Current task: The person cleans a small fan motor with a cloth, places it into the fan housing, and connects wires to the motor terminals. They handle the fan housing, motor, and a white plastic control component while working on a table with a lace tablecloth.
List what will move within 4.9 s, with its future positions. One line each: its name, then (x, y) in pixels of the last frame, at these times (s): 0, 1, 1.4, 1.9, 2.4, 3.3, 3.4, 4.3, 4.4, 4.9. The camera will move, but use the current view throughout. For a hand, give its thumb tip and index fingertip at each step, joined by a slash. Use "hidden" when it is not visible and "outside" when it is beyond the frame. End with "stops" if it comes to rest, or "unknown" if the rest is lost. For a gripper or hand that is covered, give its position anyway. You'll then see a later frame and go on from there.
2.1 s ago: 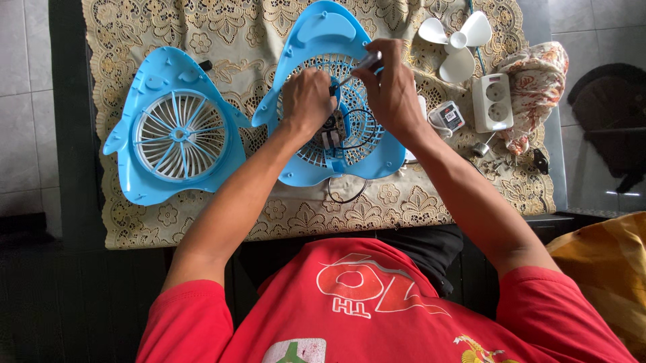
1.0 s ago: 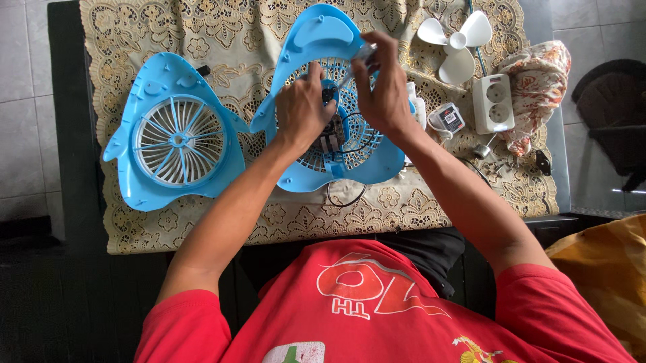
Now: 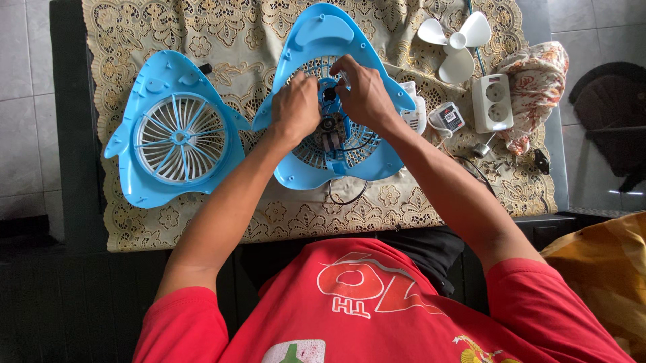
clear-handled screwdriver: (340, 80) (347, 81) (345, 82) (359, 72) (365, 61) (361, 53) (359, 54) (347, 63) stops
left hand: (311, 99)/(310, 88) (328, 97)/(320, 82) (320, 86)/(318, 77) (319, 95)/(319, 88) (317, 94)/(319, 90) (324, 83)/(322, 85) (325, 82)/(323, 85) (318, 95)/(315, 92) (323, 98)/(317, 89) (329, 101)/(318, 89)
right hand: (342, 87)/(336, 70) (337, 85)/(341, 71) (338, 87)/(339, 69) (356, 67)/(350, 42) (363, 48)/(377, 25) (353, 56)/(375, 34) (351, 57)/(372, 37) (339, 67)/(352, 44) stops

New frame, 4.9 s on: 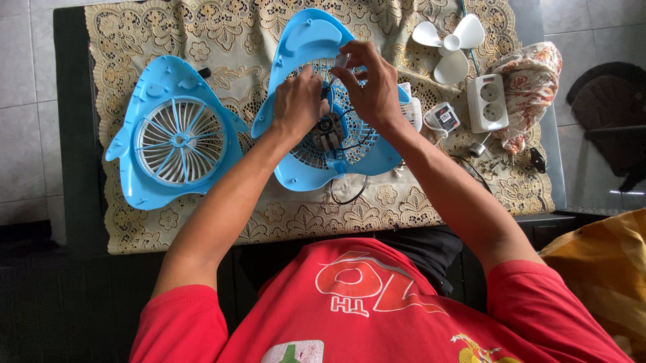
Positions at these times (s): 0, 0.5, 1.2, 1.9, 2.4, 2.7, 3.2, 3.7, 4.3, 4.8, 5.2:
clear-handled screwdriver: (339, 66) (335, 71) (329, 75) stops
right hand: (335, 71)/(343, 48) (330, 74)/(332, 58) (328, 77)/(327, 56) (326, 68)/(330, 64) (324, 70)/(331, 64) (330, 68)/(332, 65) (326, 73)/(327, 65) (325, 78)/(332, 76) stops

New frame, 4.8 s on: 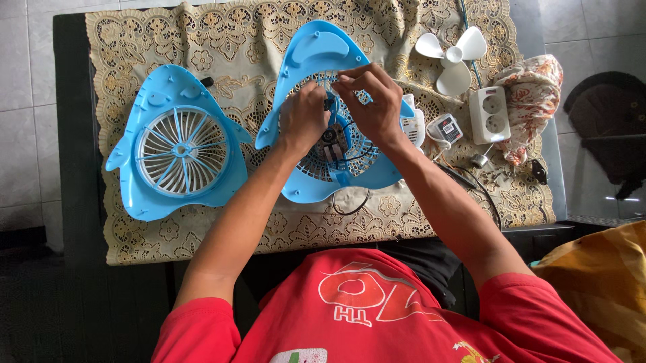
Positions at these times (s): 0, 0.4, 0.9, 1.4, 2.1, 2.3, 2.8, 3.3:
clear-handled screwdriver: (334, 87) (333, 86) (342, 84) (376, 64) (439, 197) hidden hidden hidden
left hand: (328, 113)/(321, 101) (328, 114)/(321, 99) (327, 115)/(321, 100) (326, 121)/(319, 99) (396, 182)/(393, 174) (393, 188)/(388, 181) (384, 201)/(381, 190) (357, 190)/(353, 181)
right hand: (333, 85)/(344, 83) (335, 90)/(341, 83) (335, 85)/(350, 87) (389, 57)/(398, 40) (423, 196)/(424, 189) (400, 212)/(406, 202) (408, 207)/(411, 205) (364, 184)/(364, 188)

